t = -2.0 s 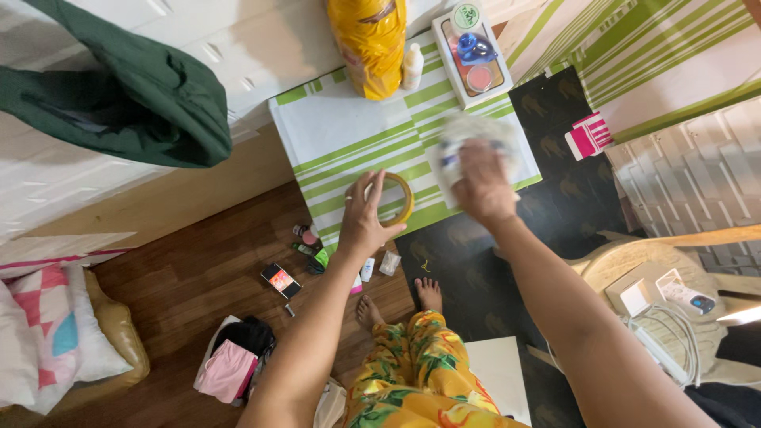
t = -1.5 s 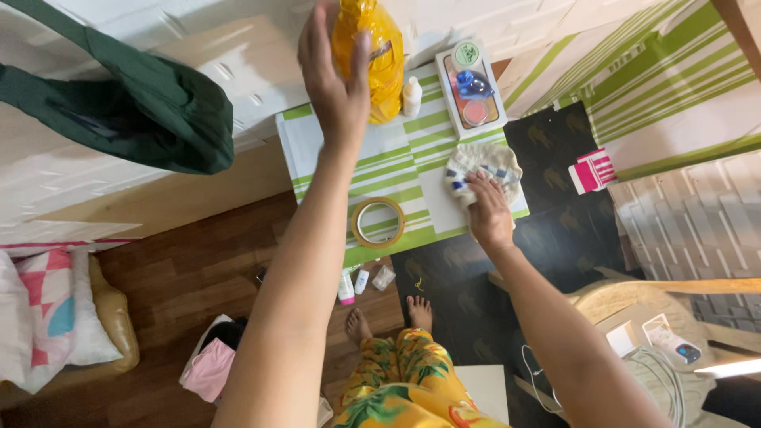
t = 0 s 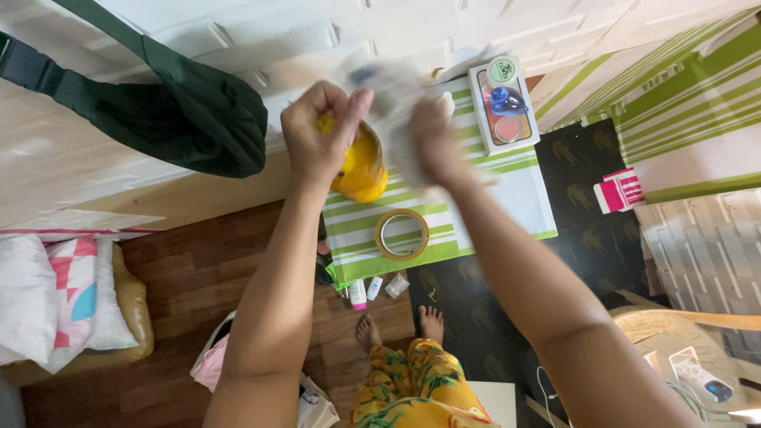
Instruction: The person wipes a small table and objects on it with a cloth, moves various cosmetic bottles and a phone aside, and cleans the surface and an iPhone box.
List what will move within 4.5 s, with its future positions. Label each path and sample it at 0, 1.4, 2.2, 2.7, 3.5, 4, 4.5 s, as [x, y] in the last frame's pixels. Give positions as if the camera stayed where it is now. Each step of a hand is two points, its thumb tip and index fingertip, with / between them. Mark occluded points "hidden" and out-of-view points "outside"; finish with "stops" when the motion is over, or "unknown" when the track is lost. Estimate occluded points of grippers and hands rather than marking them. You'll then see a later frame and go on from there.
white cloth with blue marks: [398, 113] [400, 144] [364, 132] [411, 151] [465, 192] stops
yellow plastic-wrapped bottle: [357, 160] [318, 175] [315, 181] [329, 174] [371, 108] [394, 79] [382, 68]
left hand: [355, 95]/[342, 121] [275, 140]/[278, 164] [264, 152]/[270, 173] [303, 147]/[292, 155] [371, 29]/[357, 53] outside/[365, 9] [442, 52]/[394, 18]
right hand: [441, 107]/[429, 103] [376, 145]/[375, 133] [346, 151]/[334, 145] [384, 152]/[380, 131] [443, 203]/[431, 181] stops

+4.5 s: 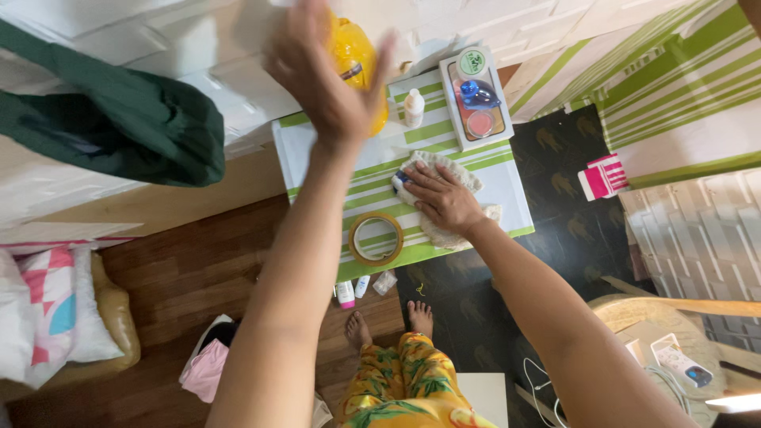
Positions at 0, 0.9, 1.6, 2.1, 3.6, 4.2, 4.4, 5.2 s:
white cloth with blue marks: [440, 194] [425, 150] [418, 127] [415, 150] [478, 207] [516, 175] [495, 171] [477, 223]
small white bottle: [414, 108] [378, 165] [362, 189] [364, 188] [415, 95] stops
blue bottle: [478, 95] [478, 95] [478, 95] [478, 95] [485, 91] [487, 116] [494, 162] [455, 200]
left hand: [402, 54]/[344, 21] [371, 184]/[370, 162] [357, 209]/[353, 186] [359, 210]/[357, 186] [466, 101]/[471, 64] [473, 123]/[472, 109] [489, 171]/[491, 163] [444, 195]/[454, 175]
right hand: [417, 205]/[406, 183] [397, 151]/[394, 127] [398, 110]/[409, 84] [400, 122]/[400, 90] [439, 237]/[453, 181] [539, 153]/[541, 142] [514, 149]/[509, 138] [455, 179]/[445, 191]

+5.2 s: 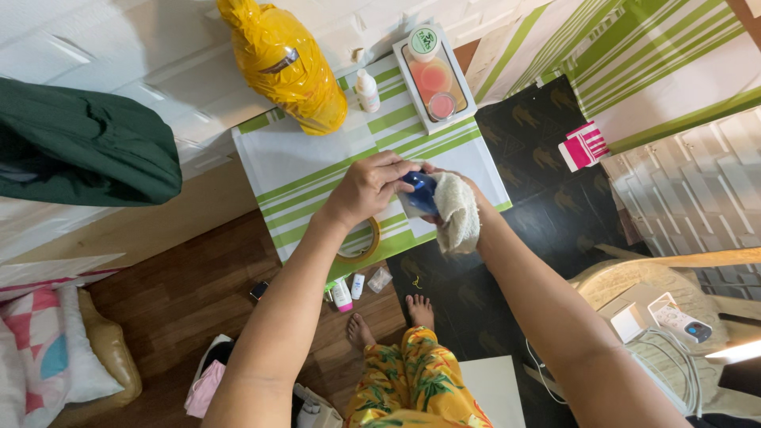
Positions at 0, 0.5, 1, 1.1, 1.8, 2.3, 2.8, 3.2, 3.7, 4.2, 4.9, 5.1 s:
white cloth with blue marks: [454, 212] [419, 194] [467, 186] [467, 181] [495, 139] [502, 134] [460, 160] [486, 137] [482, 145] [479, 157] [454, 100] [438, 89]
blue bottle: [420, 191] [353, 172] [358, 160] stops
small round pink jar: [441, 106] [441, 106] [441, 106] [443, 110] hidden hidden hidden [400, 160] stops
jar with green and white lid: [423, 43] [423, 43] [423, 43] [423, 43] [423, 43] [439, 42] [439, 136] [413, 159] [383, 186] stops
white iPhone box: [434, 81] [434, 81] [434, 81] [434, 81] [434, 81] [434, 81] [434, 81] [434, 81] [452, 75] [475, 97] [416, 178] [414, 178]
left hand: [411, 187]/[418, 166] [341, 171]/[341, 156] [425, 143]/[413, 110] [447, 134]/[432, 99] [418, 153]/[400, 123] [441, 61]/[426, 22] [444, 157]/[435, 116] [396, 192]/[388, 166] [457, 122]/[442, 116] [452, 136]/[452, 120] [399, 234]/[400, 212] [399, 236]/[399, 212]
right hand: [425, 170]/[418, 183] [392, 214]/[388, 186] [442, 198]/[444, 175] [443, 203]/[441, 182] [509, 96]/[509, 87] [516, 95]/[516, 83] [452, 119]/[451, 109] [484, 87]/[486, 71] [477, 94]/[480, 74] [475, 116]/[466, 100] [422, 156]/[399, 128] [417, 141]/[396, 117]

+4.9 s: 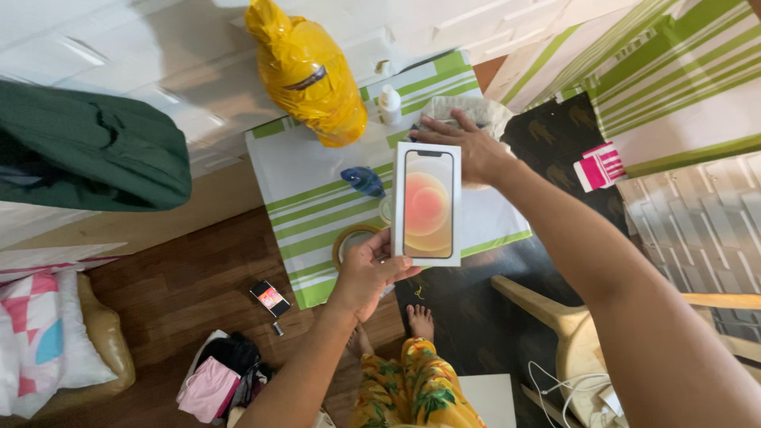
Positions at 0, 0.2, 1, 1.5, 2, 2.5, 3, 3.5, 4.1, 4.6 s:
white cloth with blue marks: [470, 119] [454, 106] [461, 97] [496, 169] [500, 183] [498, 185] [497, 176] [473, 209] [428, 95] [437, 148]
white iPhone box: [428, 204] [425, 205] [412, 202] [425, 179] [462, 95] [466, 84] stops
left hand: [406, 258]/[408, 233] [407, 260]/[407, 233] [402, 256]/[405, 234] [406, 227]/[413, 210] [456, 132]/[457, 124] [474, 137]/[461, 105] [465, 139]/[459, 114] [397, 101]/[401, 91] [388, 112]/[387, 106] [395, 61]/[399, 57]
right hand: [433, 173]/[411, 144] [429, 158]/[409, 131] [426, 108]/[419, 83] [464, 195]/[467, 165] [481, 178]/[494, 152] [483, 175]/[494, 149] [465, 202]/[478, 166] [477, 174]/[464, 152] [411, 140]/[405, 127] [433, 199]/[423, 174]

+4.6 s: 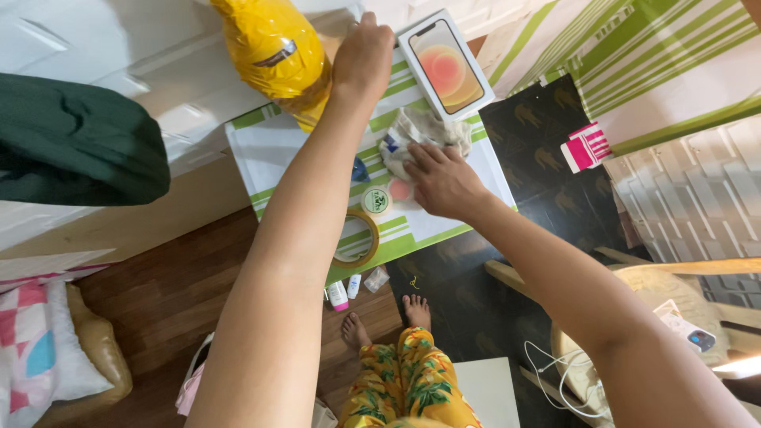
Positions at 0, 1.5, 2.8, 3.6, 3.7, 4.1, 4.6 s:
white cloth with blue marks: [422, 137] [466, 146] [481, 176] [480, 164] [485, 163] [480, 157] [482, 154]
jar with green and white lid: [376, 201] [376, 201] [376, 201] [376, 201] [376, 201] [376, 201] [412, 174]
left hand: [378, 49]/[382, 45] [394, 54]/[411, 20] [465, 122]/[449, 86] [408, 186]/[408, 181] [406, 196]/[406, 191] [394, 208]/[395, 170] [411, 190]/[413, 151]
right hand: [419, 189]/[409, 164] [465, 126]/[464, 98] [443, 216]/[437, 198] [445, 205]/[454, 176] [449, 195]/[460, 168] [450, 176]/[466, 150] [453, 177]/[467, 151]

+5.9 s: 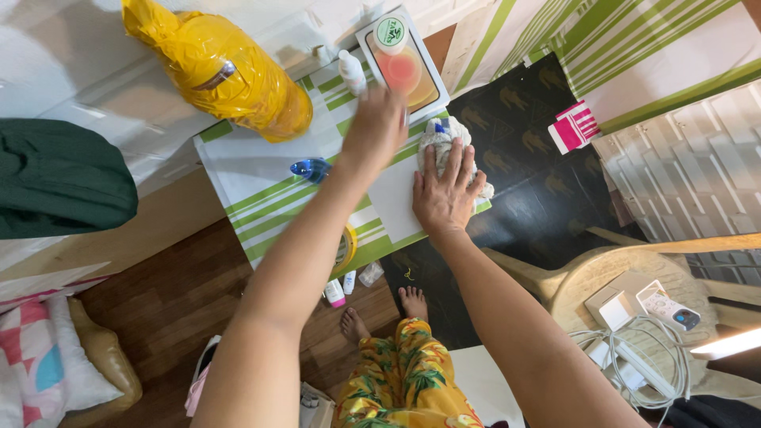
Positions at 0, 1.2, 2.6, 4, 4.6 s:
white cloth with blue marks: [447, 145] [448, 144] [443, 144] [396, 153] [398, 133]
blue bottle: [310, 170] [325, 174] [409, 73] stops
left hand: [402, 122]/[400, 105] [316, 183]/[321, 156] [390, 30]/[403, 29] [347, 135]/[341, 103] [354, 58]/[359, 53]
right hand: [418, 175]/[432, 147] [419, 174]/[430, 147] [414, 175]/[426, 146] [351, 195]/[353, 153] [338, 135]/[346, 100]

